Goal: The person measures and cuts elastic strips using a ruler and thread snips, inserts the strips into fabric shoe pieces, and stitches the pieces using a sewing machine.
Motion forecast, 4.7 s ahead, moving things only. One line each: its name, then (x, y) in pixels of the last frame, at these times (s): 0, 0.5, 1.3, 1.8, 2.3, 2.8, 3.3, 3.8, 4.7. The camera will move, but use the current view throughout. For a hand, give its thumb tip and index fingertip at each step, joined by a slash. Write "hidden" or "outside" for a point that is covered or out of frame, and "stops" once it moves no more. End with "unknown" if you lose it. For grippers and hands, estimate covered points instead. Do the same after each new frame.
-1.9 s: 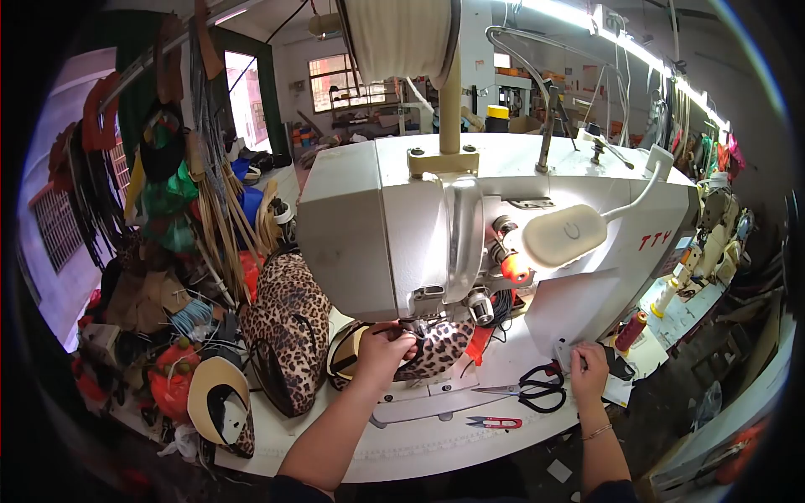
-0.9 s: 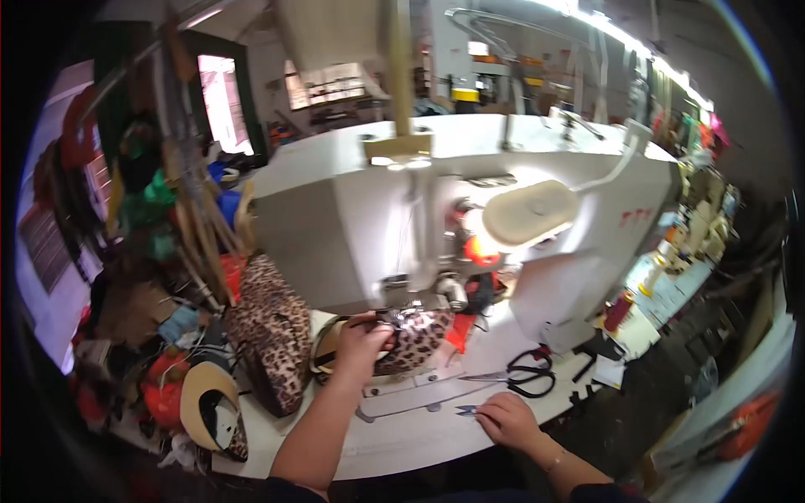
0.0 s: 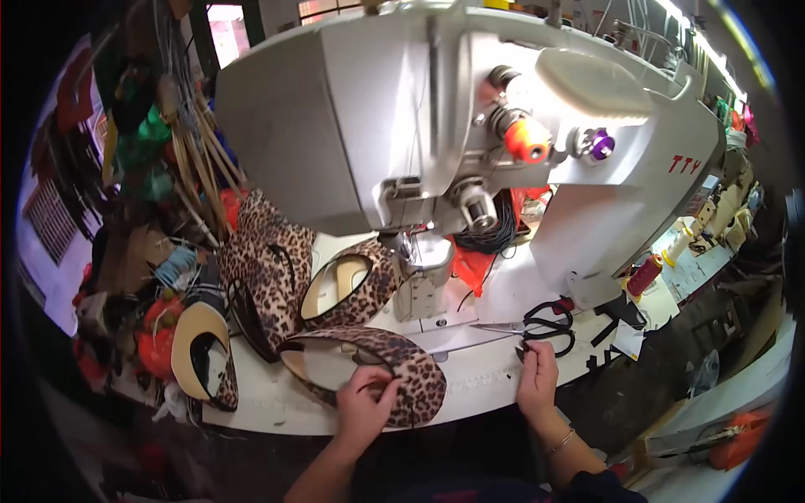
leopard-print shoe upper: (371, 368) (379, 386) (349, 388) (347, 429) (353, 422) (353, 416) (184, 309) (215, 289) hidden
red thread snips: (525, 357) (439, 401) (473, 379) (427, 430) (424, 419) (416, 417) (467, 373) (590, 322) hidden
left hand: (392, 386)/(378, 377) (401, 381)/(395, 370) (385, 419)/(390, 417) (398, 452)/(391, 445) (399, 449)/(385, 442) (402, 444)/(385, 434) (186, 317)/(160, 301) (421, 384)/(435, 355) (578, 346)/(569, 314)
right hand: (520, 359)/(519, 346) (439, 406)/(442, 389) (467, 387)/(464, 370) (428, 438)/(424, 422) (424, 433)/(422, 415) (420, 424)/(418, 411) (473, 377)/(473, 365) (591, 331)/(584, 331) (713, 177)/(701, 177)

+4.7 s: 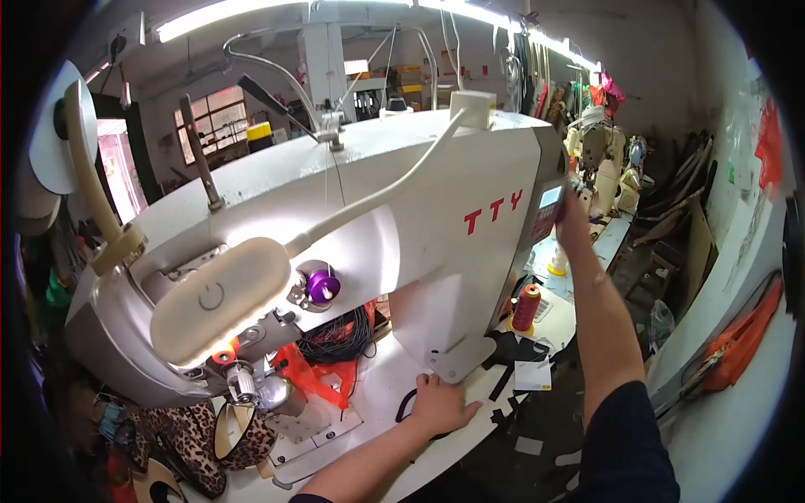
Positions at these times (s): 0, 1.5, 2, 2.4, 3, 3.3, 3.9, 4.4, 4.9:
left hand: (475, 407)/(456, 381) (490, 399)/(465, 363) (490, 397)/(469, 359) (489, 397)/(469, 359) (488, 397)/(468, 360) (490, 396)/(469, 359) (486, 396)/(457, 373) (487, 397)/(458, 375) (475, 397)/(454, 388)
right hand: (562, 180)/(550, 186) (546, 122)/(538, 132) (549, 125)/(540, 135) (540, 112)/(533, 130) (545, 118)/(541, 136) (543, 118)/(541, 138) (537, 122)/(540, 136) (545, 121)/(543, 142) (559, 113)/(562, 127)

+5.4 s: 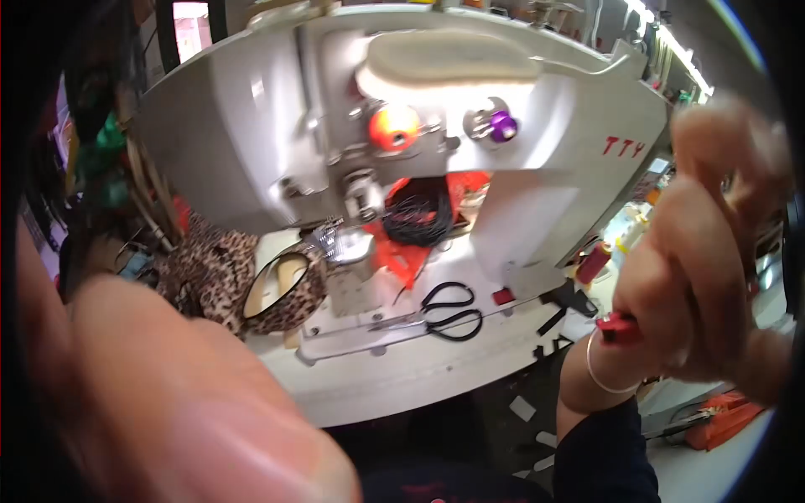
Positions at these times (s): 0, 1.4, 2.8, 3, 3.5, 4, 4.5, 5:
leopard-print shoe upper: (284, 289) (284, 289) (284, 289) (284, 289) (280, 324) (277, 342) stops
red thread snips: (616, 327) hidden hidden hidden hidden (384, 399) (369, 398) (398, 386)
black elastic cord: (401, 293) (401, 293) (417, 280) (421, 272) (459, 289) (407, 384) (391, 384) (391, 380)
left hand: (293, 308)/(277, 265) (95, 404)/(79, 240) (407, 430)/(410, 421) (322, 377)/(318, 367) (254, 370)/(248, 356) (317, 410)/(316, 402) (361, 428)/(353, 404) (366, 432)/(349, 396)

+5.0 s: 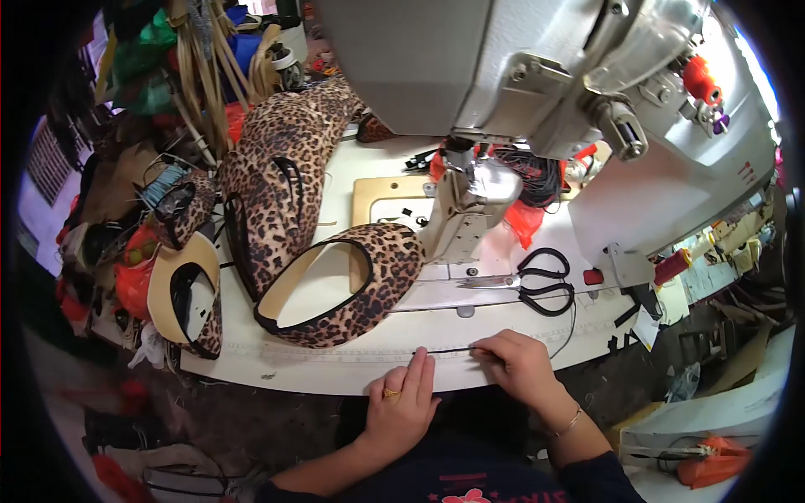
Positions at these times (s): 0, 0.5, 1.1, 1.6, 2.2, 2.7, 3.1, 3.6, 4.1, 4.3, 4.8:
leopard-print shoe upper: (342, 285) (342, 285) (342, 285) (342, 285) (342, 285) (342, 285) (351, 279) (365, 314) stops
red thread snips: (485, 357) (490, 360) (482, 354) (481, 358) (481, 358) (508, 350) (562, 355) (442, 349) (443, 347) (444, 349) (450, 345)
black elastic cord: (475, 348) (473, 350) (467, 348) (468, 350) (468, 350) (489, 341) (540, 340) (429, 327) (427, 323) (426, 327) (426, 330)
left hand: (432, 404)/(427, 363) (431, 408)/(427, 367) (341, 456)/(332, 441) (342, 458)/(340, 445) (344, 457)/(350, 452) (307, 351)/(328, 354) (355, 239)/(367, 246) (393, 299)/(406, 313) (410, 324)/(419, 322) (414, 333)/(416, 332) (411, 337)/(412, 334)
right hand: (481, 359)/(479, 349) (480, 355)/(480, 348) (481, 354)/(478, 348) (481, 358)/(480, 349) (481, 357)/(479, 349) (500, 354)/(502, 345) (550, 348)/(553, 340) (439, 341)/(435, 328) (439, 340)/(437, 327) (439, 340)/(438, 328) (441, 335)/(445, 315)

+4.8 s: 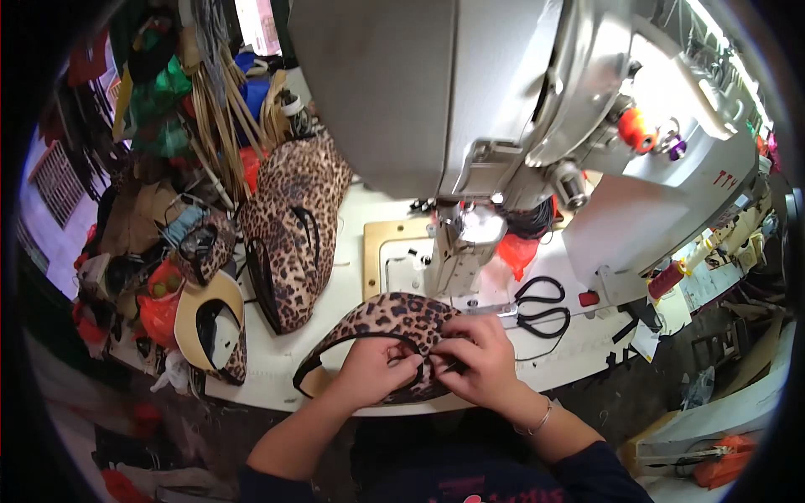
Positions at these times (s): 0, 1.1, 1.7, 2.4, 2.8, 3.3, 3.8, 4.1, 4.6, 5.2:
leopard-print shoe upper: (381, 346) (435, 290) (436, 263) (426, 262) (438, 266) (441, 261) stops
red thread snips: (450, 367) hidden hidden hidden hidden (612, 311) stops
black elastic cord: (431, 356) (540, 295) (509, 221) (487, 211) (529, 232) (534, 230) stops
left hand: (418, 362)/(419, 360) (443, 296)/(447, 282) (445, 234)/(448, 223) (444, 236)/(450, 223) (440, 235)/(447, 223) (442, 230)/(448, 219) (442, 231)/(436, 220) (441, 233)/(431, 221) (445, 233)/(445, 225) (444, 233)/(450, 227)
right hand: (443, 359)/(445, 341) (738, 204)/(729, 207) (508, 268)/(518, 235) (486, 266)/(488, 231) (559, 265)/(569, 237) (607, 299)/(623, 284) stops

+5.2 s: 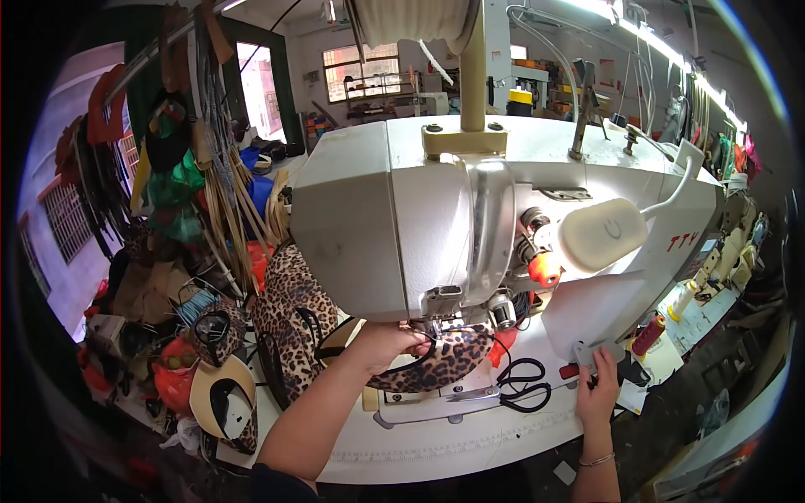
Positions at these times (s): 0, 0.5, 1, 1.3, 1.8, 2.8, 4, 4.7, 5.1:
leopard-print shoe upper: (425, 356) (425, 356) (421, 355) (393, 360) (386, 453) (292, 415) (307, 341) (308, 335) (308, 335)
leopard-print shoe upper with tan lining: (224, 402) (224, 402) (224, 402) (224, 402) (224, 402) (224, 402) (224, 402) (220, 427) (358, 425)
red thread snips: (591, 380) (590, 381) (565, 397) (543, 401) (437, 431) (483, 404) (481, 432) (487, 435) hidden
black elastic cord: (492, 337) (493, 336) (497, 335) (484, 336) (462, 375) (387, 378) (387, 378) (478, 340) (514, 323)
left hand: (424, 335)/(429, 329) (422, 336)/(427, 327) (421, 332)/(424, 321) (396, 343)/(398, 342) (411, 445)/(415, 444) (319, 400)/(317, 398) (328, 375)/(324, 341) (218, 450)/(214, 442) (268, 413)/(280, 424)
right hand: (585, 371)/(597, 354) (586, 372)/(596, 356) (558, 401)/(565, 381) (536, 410)/(538, 382) (442, 441)/(444, 423) (484, 413)/(485, 403) (482, 439)/(488, 427) (486, 442)/(490, 428) (516, 328)/(513, 316)

